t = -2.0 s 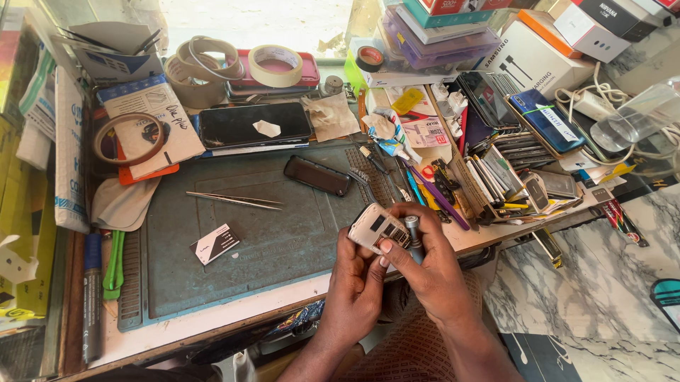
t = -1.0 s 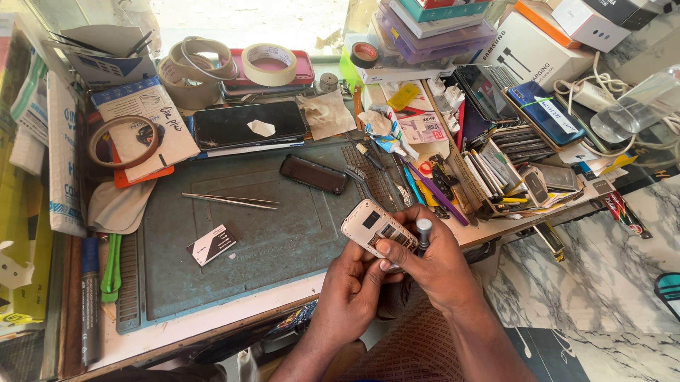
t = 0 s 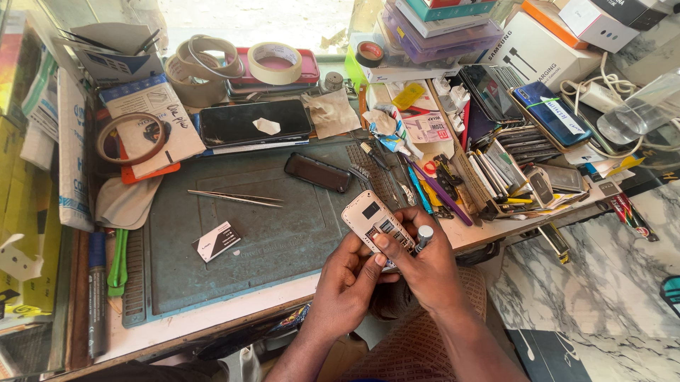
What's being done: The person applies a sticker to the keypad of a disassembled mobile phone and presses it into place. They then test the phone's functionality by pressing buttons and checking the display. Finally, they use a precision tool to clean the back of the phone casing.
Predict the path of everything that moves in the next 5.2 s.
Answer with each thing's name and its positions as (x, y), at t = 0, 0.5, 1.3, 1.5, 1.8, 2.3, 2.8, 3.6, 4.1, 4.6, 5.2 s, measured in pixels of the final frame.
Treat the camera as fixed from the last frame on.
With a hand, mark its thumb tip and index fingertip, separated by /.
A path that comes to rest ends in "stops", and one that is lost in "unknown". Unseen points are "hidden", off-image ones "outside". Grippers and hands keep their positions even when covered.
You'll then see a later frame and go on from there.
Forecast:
small keypad mobile phone: (377, 227) (366, 225) (281, 226) (283, 228) (285, 235) (298, 252) (302, 258) (317, 235) (317, 234) (322, 247) (318, 254)
silver precision screwdriver: (421, 242) (407, 238) (339, 171) (342, 170) (374, 217) (359, 275) (344, 285) (347, 239) (349, 239) (355, 219) (350, 235)
left hand: (382, 254)/(386, 229) (372, 254)/(377, 227) (283, 245)/(283, 218) (284, 242)/(287, 219) (289, 243)/(284, 223) (295, 262)/(258, 202) (299, 265)/(290, 253) (307, 251)/(318, 233) (310, 250)/(322, 238) (320, 255)/(330, 245) (322, 256)/(325, 251)
right hand: (379, 237)/(387, 224) (368, 237)/(382, 230) (329, 187)/(346, 179) (327, 184)/(341, 175) (341, 217)/(343, 217) (345, 269)/(340, 255) (351, 273)/(328, 256) (338, 241)/(326, 229) (320, 242)/(326, 227) (334, 242)/(332, 212) (329, 249)/(334, 226)

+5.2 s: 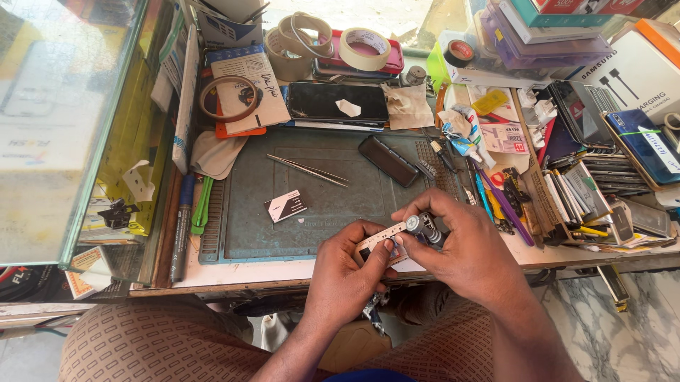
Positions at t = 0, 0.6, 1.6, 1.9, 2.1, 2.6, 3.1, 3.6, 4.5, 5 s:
small keypad mobile phone: (387, 240) (375, 244) (339, 196) (350, 210) (354, 211) (358, 214) (356, 225) (322, 215) (355, 245) (382, 246)
silver precision screwdriver: (424, 228) (426, 228) (437, 196) (459, 208) (442, 222) (407, 251) (412, 221) (419, 173) (403, 214) (439, 237)
black and white phone battery: (285, 206) (285, 206) (393, 188) (412, 193) (395, 208) (364, 217) (357, 221) (325, 207) hidden hidden
black phone back cover: (389, 160) (389, 160) (389, 160) (389, 160) (389, 160) (389, 160) (389, 160) (384, 164) (360, 246) (387, 249)
left hand: (390, 243)/(391, 240) (377, 244)/(378, 238) (328, 210)/(327, 192) (347, 226)/(344, 205) (353, 236)/(345, 192) (361, 254)/(349, 194) (356, 229)/(363, 205) (315, 206)/(331, 183) (366, 253)/(375, 217) (379, 263)/(388, 237)
right hand: (400, 238)/(410, 217) (399, 234)/(399, 221) (408, 186)/(403, 178) (412, 207)/(421, 179) (404, 219)/(398, 187) (374, 241)/(370, 208) (374, 240)/(379, 224) (402, 176)/(407, 166) (373, 227)/(368, 194) (397, 247)/(392, 223)

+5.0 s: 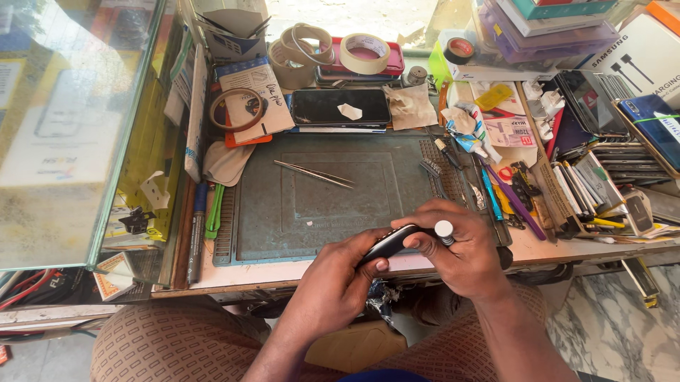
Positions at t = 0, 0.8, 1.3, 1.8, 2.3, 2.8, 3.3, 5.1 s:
small keypad mobile phone: (389, 244) (400, 246) (402, 242) (387, 246) (378, 244) (373, 224) (344, 215) hidden
silver precision screwdriver: (445, 233) (472, 256) (472, 264) (450, 274) (427, 268) (429, 249) (407, 176) (414, 166)
black phone back cover: (391, 246) (400, 251) (399, 247) (389, 243) (378, 239) hidden hidden hidden
left hand: (386, 260)/(394, 235) (373, 260)/(377, 232) (369, 243)/(366, 207) (362, 238)/(366, 214) (369, 238)/(363, 218) (378, 240)/(372, 212) (351, 237)/(335, 198) unknown
right hand: (404, 245)/(398, 222) (425, 259)/(426, 237) (420, 262)/(423, 242) (395, 272)/(400, 238) (387, 261)/(391, 242) (392, 250)/(391, 221) (402, 187)/(396, 151) (390, 183)/(392, 174)

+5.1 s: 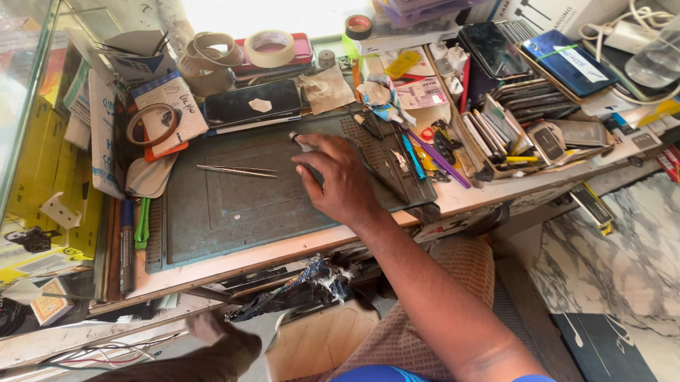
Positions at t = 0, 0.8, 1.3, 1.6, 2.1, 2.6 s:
silver precision screwdriver: (305, 146) (299, 159) stops
black smartphone with white sticker: (253, 103) (253, 103) (241, 108) (250, 103) (304, 181) (299, 205)
right hand: (300, 169)/(299, 160) (365, 134)/(367, 116) (271, 132)/(244, 76) (276, 128)/(249, 68) (326, 216)/(315, 164) (320, 232)/(311, 188)

